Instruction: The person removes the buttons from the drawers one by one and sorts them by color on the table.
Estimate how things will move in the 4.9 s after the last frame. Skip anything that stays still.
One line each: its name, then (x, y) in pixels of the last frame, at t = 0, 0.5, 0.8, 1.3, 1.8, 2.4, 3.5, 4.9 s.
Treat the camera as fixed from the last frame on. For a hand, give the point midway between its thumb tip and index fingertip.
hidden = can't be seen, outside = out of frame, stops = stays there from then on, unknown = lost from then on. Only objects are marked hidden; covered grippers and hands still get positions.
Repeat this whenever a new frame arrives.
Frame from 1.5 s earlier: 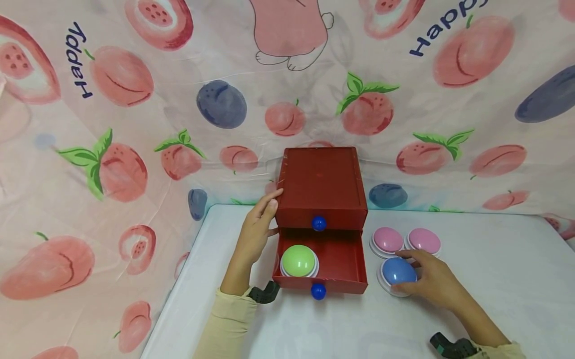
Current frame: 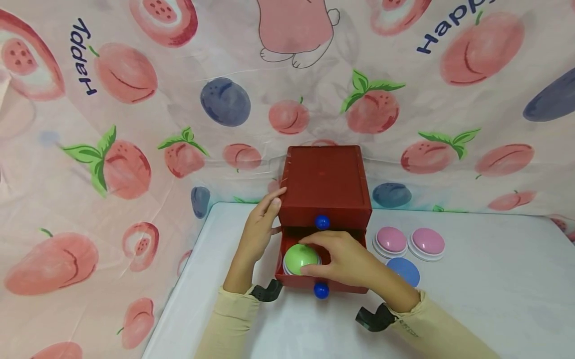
green dome button with white base: (302, 260) (302, 260) (302, 261) (309, 259) (320, 256) (357, 248) (419, 296) (417, 319)
right hand: (301, 257) (298, 258) (300, 259) (308, 259) (318, 256) (355, 246) (414, 294) (411, 317)

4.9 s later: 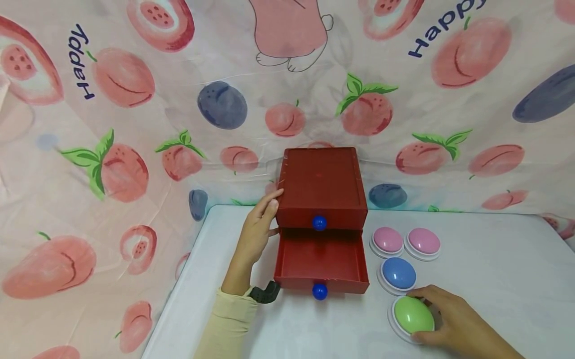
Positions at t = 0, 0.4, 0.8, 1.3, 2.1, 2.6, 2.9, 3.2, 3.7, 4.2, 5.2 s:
red drawer with blue knob: (321, 263) (321, 263) (321, 263) (321, 263) (320, 253) (320, 248) (320, 248) (320, 248) (320, 246) (320, 239) (320, 237)
right hand: (408, 316) (406, 311) (384, 289) (362, 283) (358, 263) (358, 252) (352, 252) (323, 264) (317, 262) (317, 246) (314, 260)

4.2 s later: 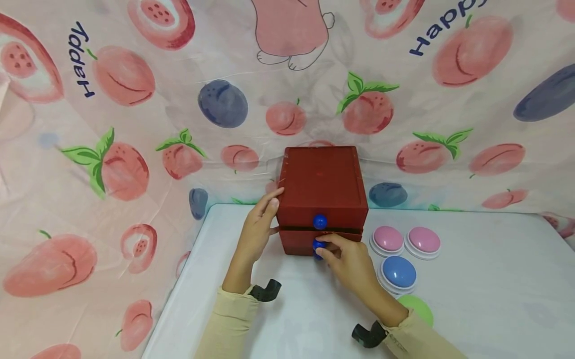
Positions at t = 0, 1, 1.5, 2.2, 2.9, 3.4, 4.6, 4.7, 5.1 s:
red drawer with blue knob: (315, 252) (315, 252) (320, 251) (321, 264) (320, 271) stops
right hand: (317, 245) (314, 259) (316, 255) (315, 282) (316, 300) (325, 279) (332, 267) stops

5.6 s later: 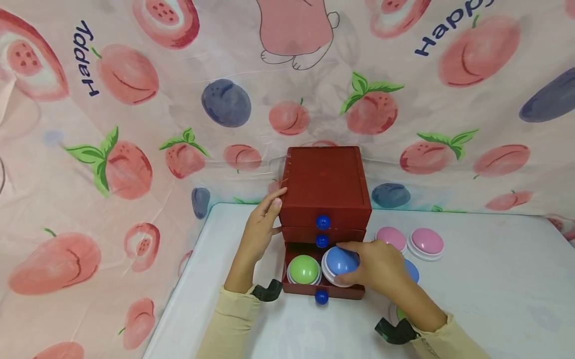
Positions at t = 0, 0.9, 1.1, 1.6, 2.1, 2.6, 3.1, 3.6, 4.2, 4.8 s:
blue dome button with white base: (341, 264) (439, 258) (446, 265) (444, 274) stops
right hand: (337, 263) (437, 257) (445, 264) (443, 274) (439, 275) (424, 264) (345, 268) (311, 267) (302, 266) (307, 268)

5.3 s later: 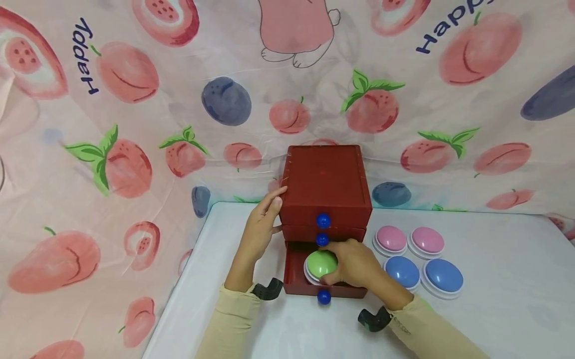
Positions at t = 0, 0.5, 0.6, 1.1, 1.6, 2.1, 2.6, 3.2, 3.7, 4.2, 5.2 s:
red drawer with blue knob: (324, 272) (324, 272) (324, 272) (324, 272) (324, 272) (324, 272) (324, 272) (324, 272) (324, 272) (325, 272) (323, 259)
green dome button with white base: (321, 266) (343, 261) (352, 259) (442, 274) (466, 313) (465, 321) (464, 320) (467, 324) stops
right hand: (320, 265) (343, 259) (353, 257) (439, 273) (467, 316) (465, 326) (463, 324) (393, 279) (349, 284) (349, 290) (337, 263)

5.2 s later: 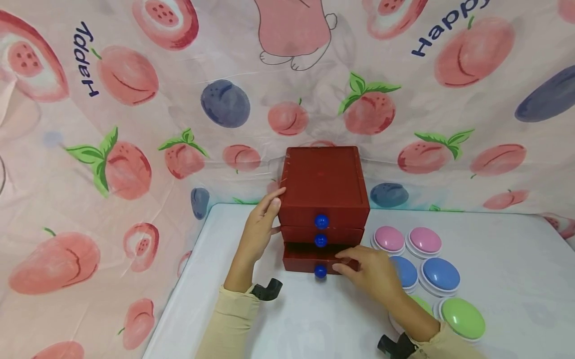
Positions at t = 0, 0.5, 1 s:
right hand: (335, 263) (318, 274) (317, 260)

